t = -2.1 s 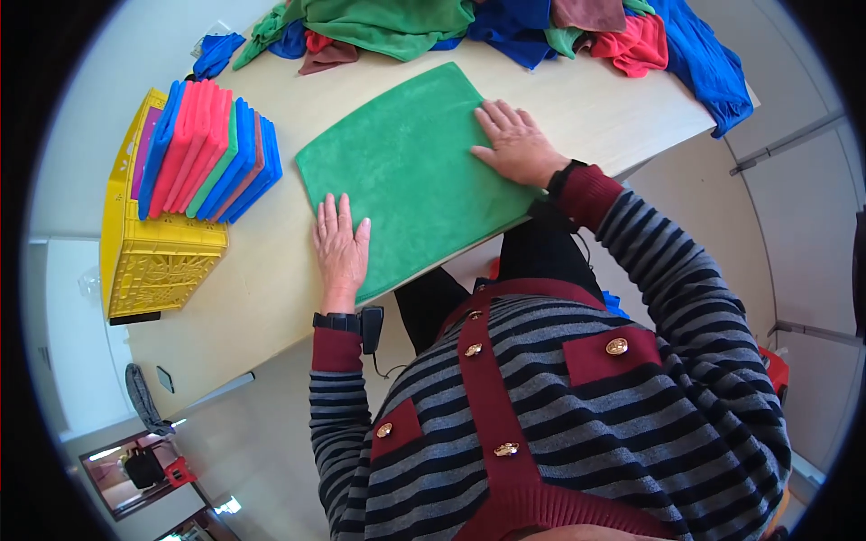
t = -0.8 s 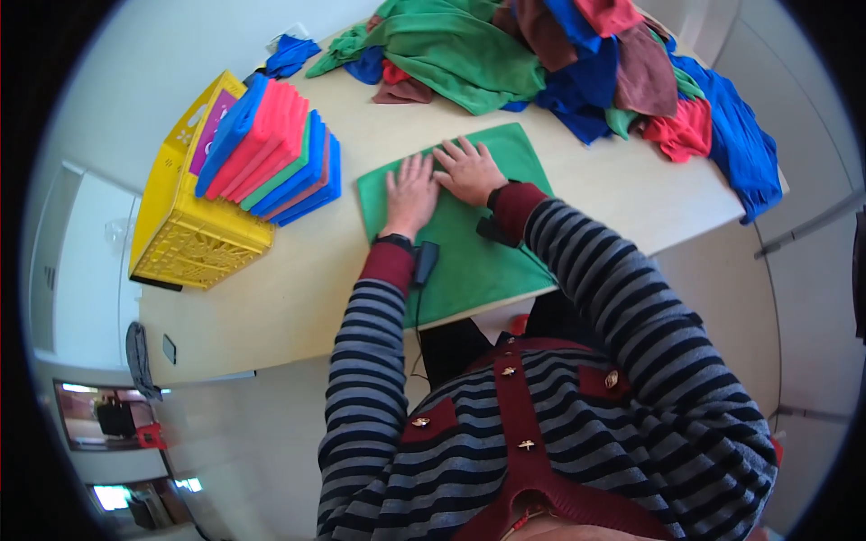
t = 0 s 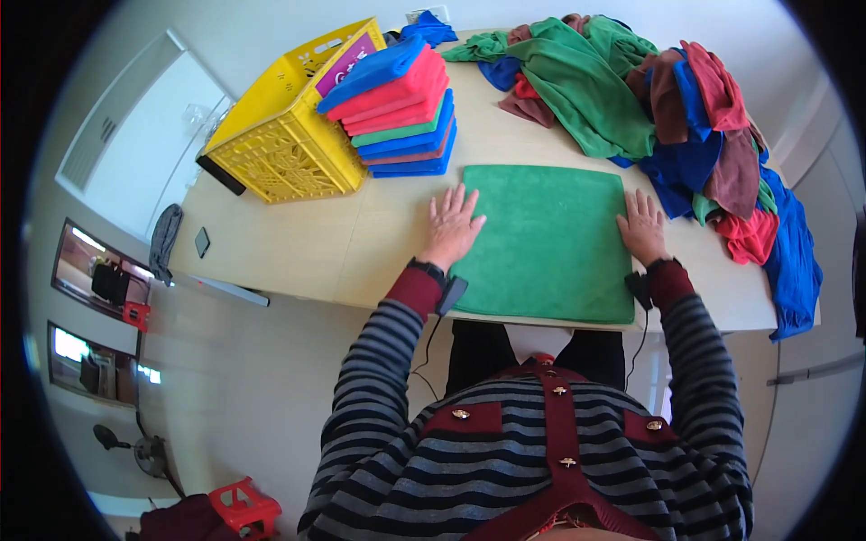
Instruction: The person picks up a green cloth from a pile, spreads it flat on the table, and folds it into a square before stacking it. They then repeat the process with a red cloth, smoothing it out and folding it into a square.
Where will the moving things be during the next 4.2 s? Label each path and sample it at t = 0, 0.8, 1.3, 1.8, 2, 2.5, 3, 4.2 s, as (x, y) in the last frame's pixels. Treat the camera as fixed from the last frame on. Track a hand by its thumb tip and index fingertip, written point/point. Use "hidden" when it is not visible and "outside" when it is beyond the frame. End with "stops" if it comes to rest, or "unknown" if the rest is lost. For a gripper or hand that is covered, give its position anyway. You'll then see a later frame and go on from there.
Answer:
left hand: (484, 218)/(474, 191) (453, 311)/(463, 290) (434, 299)/(433, 287) (456, 209)/(451, 204) (449, 226)/(439, 212) (446, 264)/(433, 235) (438, 269)/(429, 239) (497, 267)/(492, 234)
right hand: (616, 219)/(626, 193) (608, 322)/(606, 285) (623, 302)/(621, 290) (599, 213)/(609, 213) (612, 229)/(620, 223) (611, 271)/(615, 248) (625, 273)/(618, 255) (561, 266)/(578, 236)

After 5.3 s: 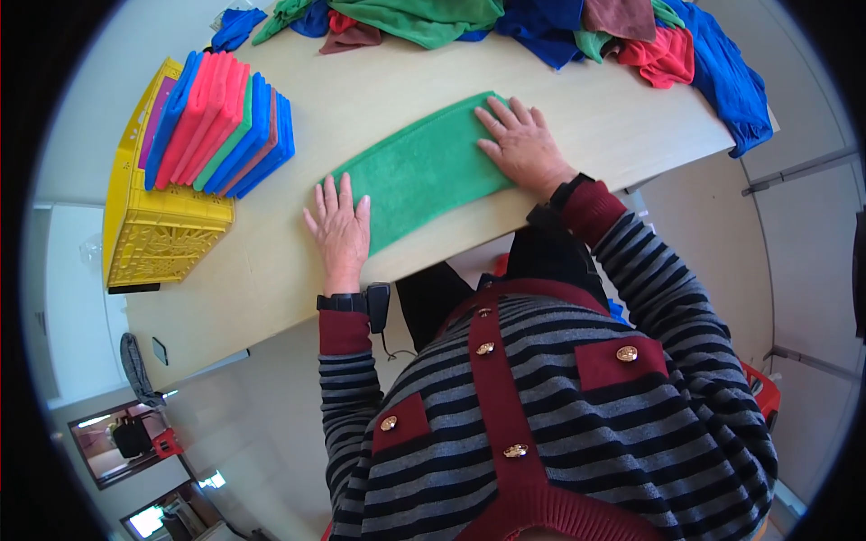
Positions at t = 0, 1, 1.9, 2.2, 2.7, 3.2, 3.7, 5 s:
green cloth: (424, 169) (420, 175) (404, 190) (438, 168) (450, 161) stops
left hand: (370, 202)/(349, 176) (336, 230)/(324, 227) (322, 177)/(327, 159) (399, 134)/(394, 138) (464, 131)/(451, 134) (395, 170)/(387, 164) (428, 193)/(408, 157) (409, 175)/(392, 150)
right hand: (481, 148)/(479, 111) (445, 174)/(440, 135) (395, 219)/(387, 183) (436, 267)/(415, 235) (451, 278)/(428, 244) (455, 263)/(428, 232) (413, 214)/(409, 181) (442, 163)/(445, 125)

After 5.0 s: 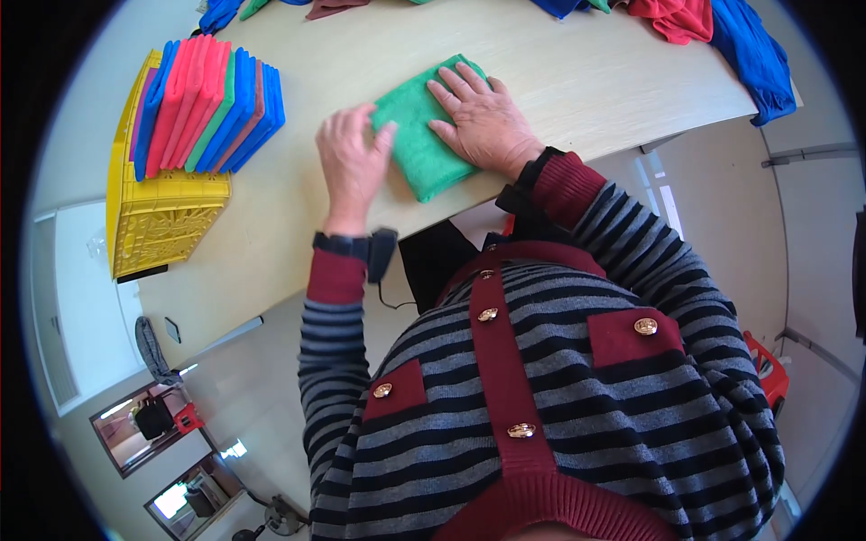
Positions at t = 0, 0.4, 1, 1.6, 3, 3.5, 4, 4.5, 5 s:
left hand: (399, 135)/(379, 111) (442, 184)/(432, 157) (416, 174)/(414, 151) (421, 204)/(408, 165) (419, 143)/(392, 115) (422, 136)/(394, 109) (433, 145)/(402, 113) (446, 160)/(417, 127) (218, 510)/(673, 250)

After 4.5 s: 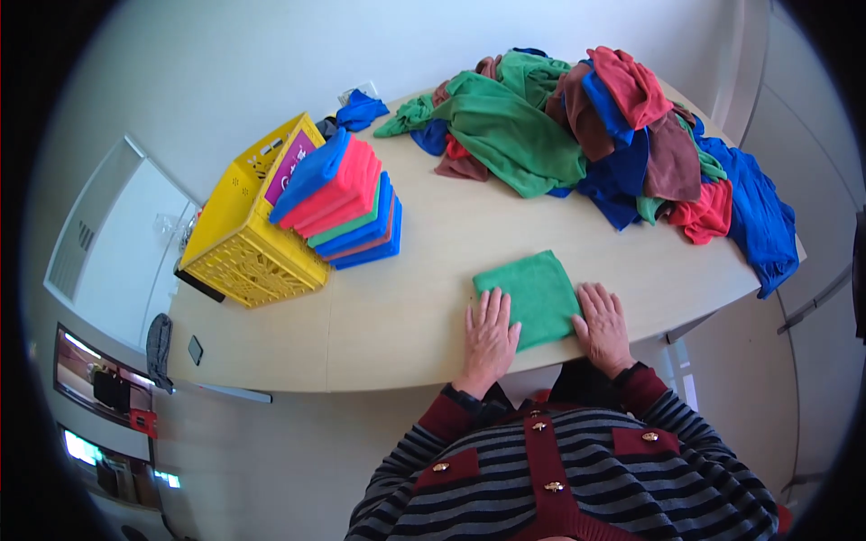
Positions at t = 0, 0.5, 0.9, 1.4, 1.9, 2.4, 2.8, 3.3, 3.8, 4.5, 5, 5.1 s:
green cloth: (529, 300) (529, 300) (529, 300) (529, 300) (529, 300) (529, 300) (529, 300) (476, 341) (444, 382) (278, 107) (314, 150) (312, 152)
left hand: (518, 327)/(504, 297) (439, 423)/(638, 344) (347, 455)/(649, 382) (403, 389)/(601, 353) (521, 317)/(513, 286) (526, 324)/(512, 292) (522, 326)/(507, 296) (457, 376)/(451, 373) (432, 384)/(436, 372) (258, 122)/(267, 120) (278, 159)/(300, 159) (276, 166)/(298, 171)
right hand: (576, 317)/(583, 287) (576, 314)/(586, 287) (571, 312)/(582, 285) (570, 316)/(581, 289) (575, 316)/(584, 289) (515, 305)/(516, 271) (536, 289)/(543, 257) (493, 322)/(488, 288) (462, 361)/(452, 328) (527, 338)/(522, 314) stops

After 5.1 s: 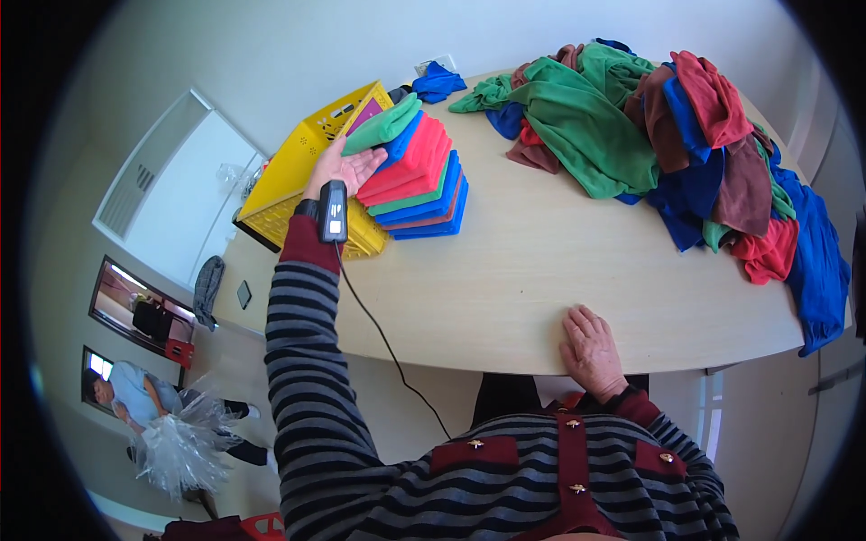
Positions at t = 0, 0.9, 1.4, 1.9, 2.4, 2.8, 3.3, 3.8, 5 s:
red cloth: (710, 97) (710, 97) (710, 97) (710, 97) (710, 97) (710, 97) (713, 98) (681, 171) (620, 321)
left hand: (344, 135)/(367, 142) (403, 146)/(386, 119) (432, 199)/(418, 172) (447, 348)/(442, 330) (448, 344)/(443, 327) (467, 330)/(464, 318) (467, 332)/(463, 320) (464, 332)/(461, 321) (614, 275)/(611, 260)
right hand: (568, 345)/(569, 320) (568, 346)/(569, 320) (569, 345)/(570, 320) (569, 346)/(572, 320) (568, 346)/(573, 320) (635, 282)/(633, 270) (706, 123)/(713, 132) (594, 214)/(590, 207) (558, 379)/(552, 356)

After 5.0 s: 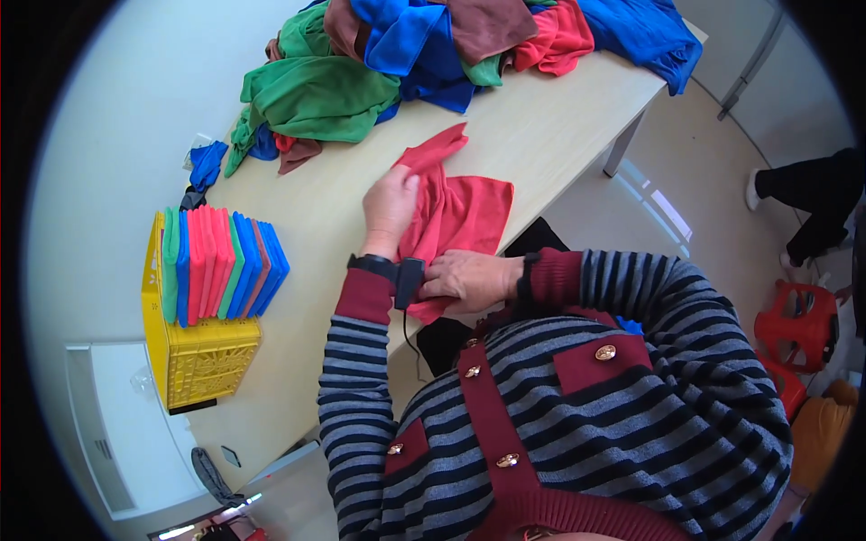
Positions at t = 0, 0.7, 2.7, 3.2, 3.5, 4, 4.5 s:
red cloth: (449, 216) (399, 251) (348, 220) (299, 211) (325, 269) (333, 289) (288, 248)
left hand: (417, 185)/(407, 175) (310, 341)/(317, 343) (224, 349)/(224, 347) (195, 362)/(194, 359) (269, 394)/(270, 391) (273, 394)/(274, 391) (201, 371)/(200, 363)
right hand: (447, 308)/(424, 296) (478, 289)/(467, 281) (484, 43)/(476, 44) outside (497, 139)/(491, 142) (503, 144)/(500, 145) outside

